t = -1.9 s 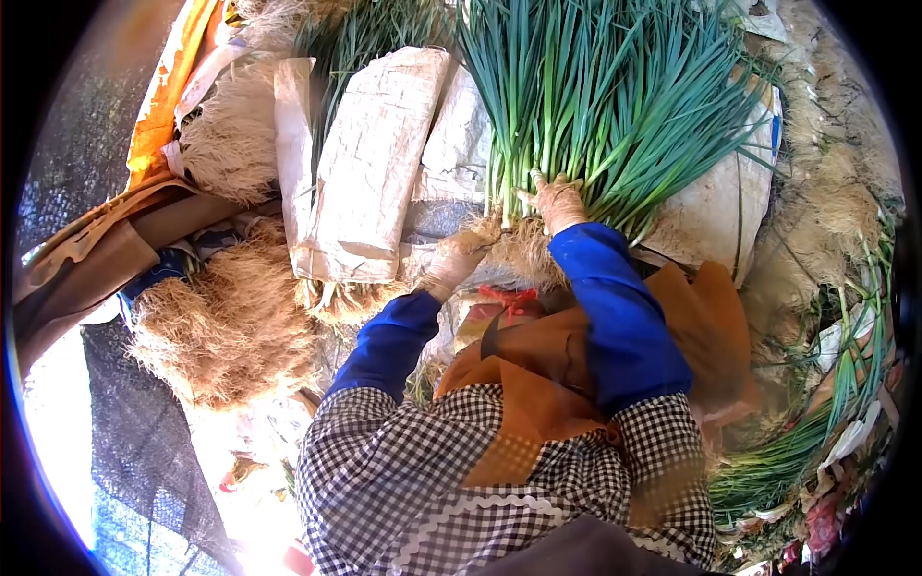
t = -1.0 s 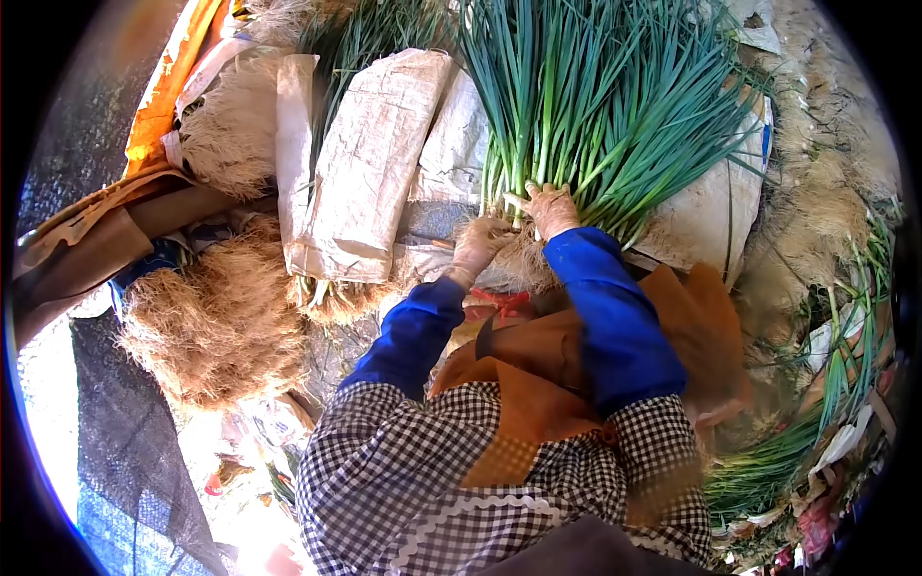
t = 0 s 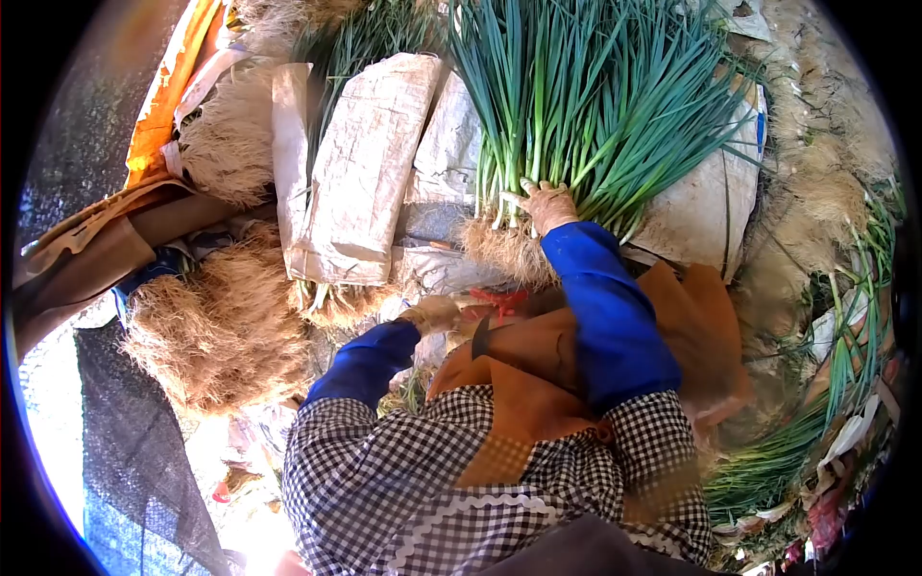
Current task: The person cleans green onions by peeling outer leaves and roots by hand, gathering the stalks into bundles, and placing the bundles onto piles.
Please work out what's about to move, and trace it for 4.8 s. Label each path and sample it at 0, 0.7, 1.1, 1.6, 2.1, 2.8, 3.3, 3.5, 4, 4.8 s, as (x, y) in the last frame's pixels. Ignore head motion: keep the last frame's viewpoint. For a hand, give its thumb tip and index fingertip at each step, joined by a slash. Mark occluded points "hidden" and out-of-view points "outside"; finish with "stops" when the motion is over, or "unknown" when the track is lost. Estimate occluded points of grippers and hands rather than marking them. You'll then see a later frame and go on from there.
left hand: (455, 326)/(458, 321) (492, 259)/(486, 263) (509, 220)/(510, 211) (485, 278)/(479, 276) (534, 212)/(533, 208) (505, 215)/(515, 208) (581, 186)/(621, 198) (585, 190)/(625, 199) (602, 264)/(632, 286) (689, 506)/(694, 504)
right hand: (542, 229)/(501, 186) (548, 220)/(510, 185) (552, 206)/(509, 166) (558, 202)/(525, 169) (571, 214)/(535, 185) (624, 204)/(617, 196) (617, 260)/(611, 252) (635, 267)/(628, 259) (692, 374)/(708, 354) (643, 511)/(636, 509)

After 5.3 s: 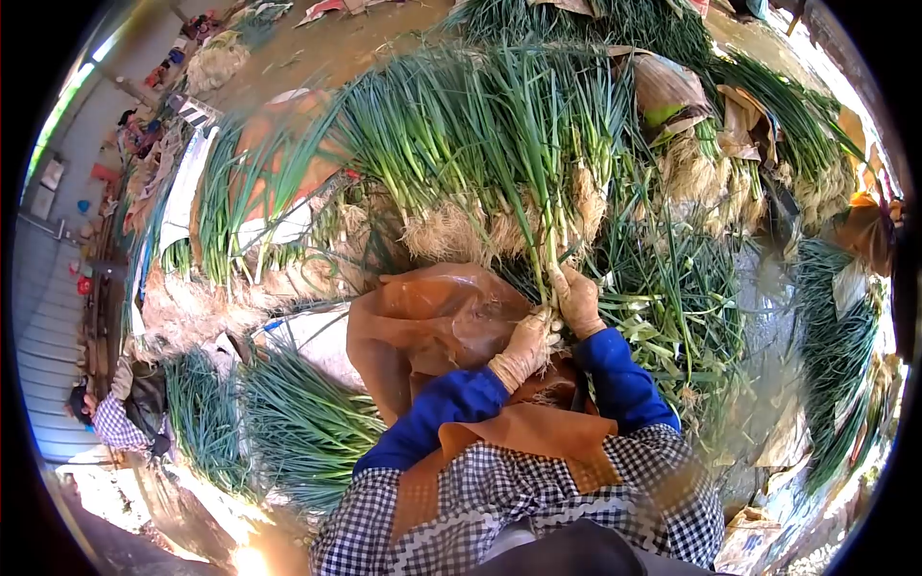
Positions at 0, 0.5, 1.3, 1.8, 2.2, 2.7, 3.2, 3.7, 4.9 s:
bunch of green onions: (536, 209) (513, 204) (508, 209) (499, 202) (495, 216) (494, 217) (495, 215) (527, 205) (483, 218)
left hand: (548, 305)/(554, 308) (527, 297)/(548, 299) (520, 293)/(530, 291) (527, 296)/(527, 292) (514, 297)/(527, 299) (515, 294)/(526, 292) (509, 288)/(518, 294) (514, 295)/(521, 297) (512, 291)/(525, 286)
right hand: (553, 268)/(549, 269) (649, 293)/(654, 301) (658, 318)/(663, 317) (517, 224)/(515, 232) (524, 246)/(525, 261) (574, 289)/(577, 272) (569, 348)/(582, 358) (521, 299)/(532, 307) (543, 267)/(536, 272)

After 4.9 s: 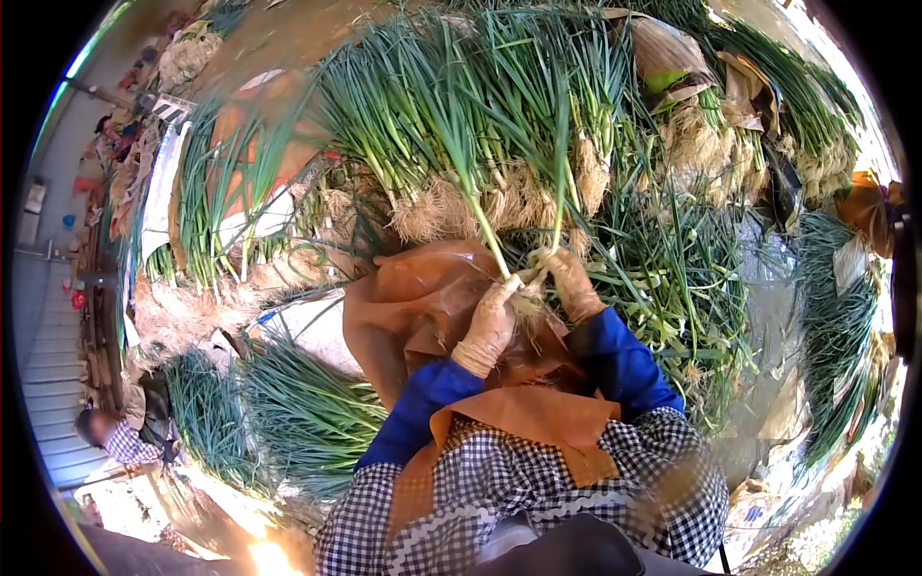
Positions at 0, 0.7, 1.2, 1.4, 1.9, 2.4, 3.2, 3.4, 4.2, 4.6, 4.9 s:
bunch of green onions: (478, 202) (484, 198) (482, 192) (483, 184) (474, 184) (401, 159) (461, 202) (459, 200) (479, 206) (487, 203) (469, 203)
left hand: (513, 280)/(527, 274) (502, 262)/(530, 269) (508, 262)/(519, 259) (513, 260)/(521, 255) (507, 256)/(514, 256) (430, 233)/(447, 226) (541, 287)/(528, 282) (541, 287)/(529, 283) (539, 290)/(528, 270) (533, 281)/(525, 268) (499, 271)/(511, 272)
right hand: (545, 252)/(537, 257) (532, 301)/(534, 273) (604, 356)/(610, 353) (610, 315)/(616, 300) (569, 348)/(569, 343) (625, 198)/(629, 199) (639, 283)/(646, 281) (561, 239)/(559, 214) (540, 275)/(549, 275) (586, 269)/(585, 250) (567, 317)/(563, 310)

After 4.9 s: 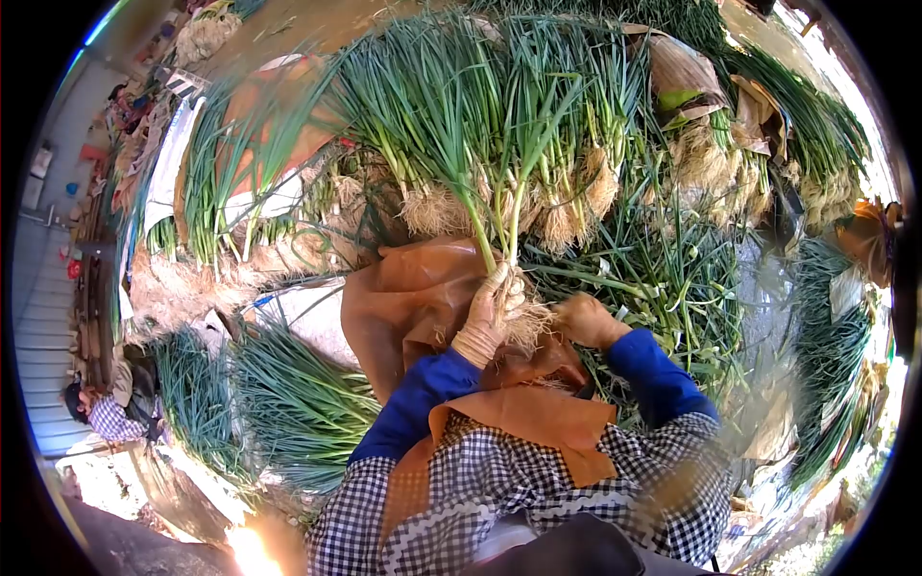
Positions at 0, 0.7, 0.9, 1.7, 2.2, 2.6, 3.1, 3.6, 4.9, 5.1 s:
bunch of green onions: (483, 199) (498, 200) (484, 203) (503, 202) (344, 178) (284, 151) (449, 231) stops
left hand: (506, 269)/(518, 270) (531, 277)/(538, 273) (528, 271)/(540, 271) (534, 283)/(545, 278) (285, 315)/(313, 309) (350, 196)/(362, 175) (555, 288)/(549, 280) (527, 269)/(539, 257) (531, 275)/(542, 271) (525, 272)/(536, 268)
right hand: (568, 321)/(564, 314) (543, 285)/(548, 278) (571, 309)/(572, 312) (599, 269)/(606, 254) (620, 227)/(613, 238) (540, 196)/(562, 193) (553, 224)/(560, 237) (618, 279)/(630, 267) (543, 194)/(547, 198) (563, 260)/(563, 272)

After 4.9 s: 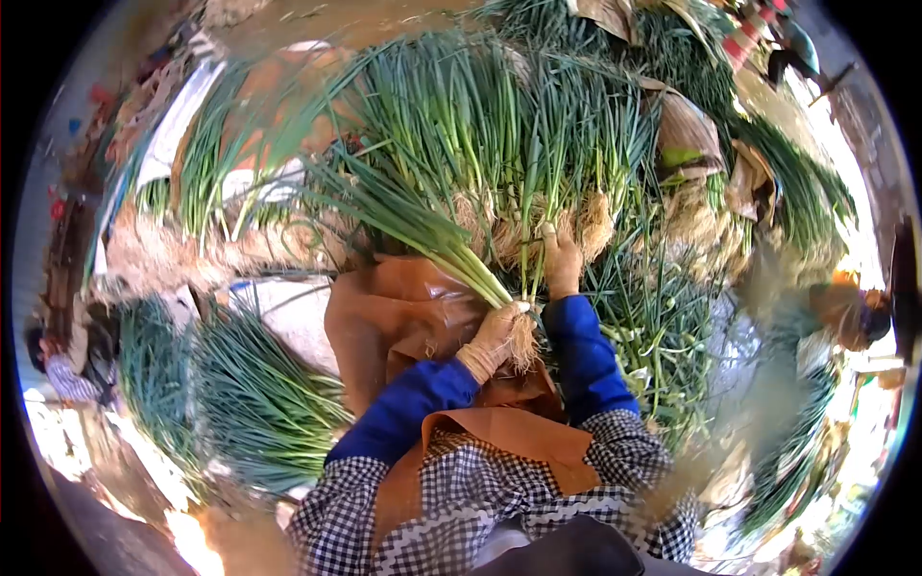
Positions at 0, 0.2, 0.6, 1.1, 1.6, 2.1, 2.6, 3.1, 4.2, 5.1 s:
bunch of green onions: (439, 242) (444, 246) (451, 249) (445, 245) (452, 248) (451, 251) (442, 246) (435, 219) (462, 248) (455, 245)
left hand: (522, 304)/(533, 301) (518, 300)/(528, 298) (525, 299)/(535, 295) (520, 298)/(529, 293) (511, 297)/(525, 294) (519, 310)/(533, 305) (512, 303)/(519, 298) (509, 285)/(516, 273) (530, 318)/(532, 309) (515, 308)/(528, 310)
right hand: (545, 229)/(547, 233) (556, 294)/(554, 305) (619, 317)/(626, 304) (718, 339)/(709, 349) (533, 325)/(532, 305) (543, 281)/(528, 285) (551, 246)/(561, 248) (613, 206)/(616, 216) (547, 318)/(551, 327) (600, 320)/(596, 335)

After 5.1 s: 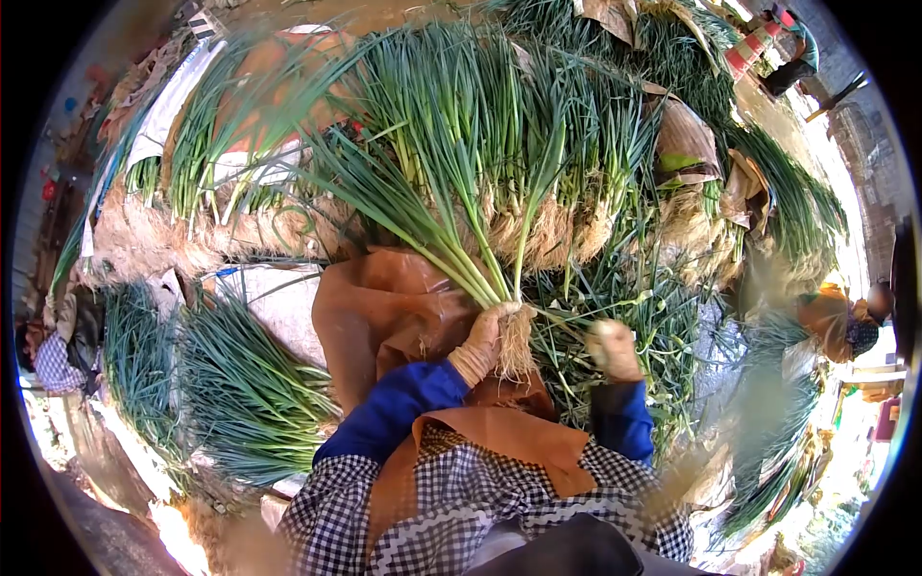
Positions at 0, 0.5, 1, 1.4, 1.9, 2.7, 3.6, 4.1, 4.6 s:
bunch of green onions: (454, 238) (448, 232) (458, 241) (449, 242) (451, 243) (453, 241) (424, 220) (440, 206) (473, 244)
left hand: (513, 304)/(525, 307) (512, 305)/(526, 306) (514, 304)/(528, 308) (510, 305)/(524, 308) (521, 308)/(530, 311) (512, 297)/(523, 293) (484, 285)/(486, 268) (513, 279)/(516, 270) (556, 327)/(561, 323)
right hand: (598, 319)/(593, 334) (535, 259)/(530, 251) (561, 279)/(554, 272) (539, 257)/(541, 243) (536, 217)/(531, 220) (518, 282)/(523, 280) (599, 303)/(593, 305) (610, 202)/(612, 208) (577, 272)/(562, 270)

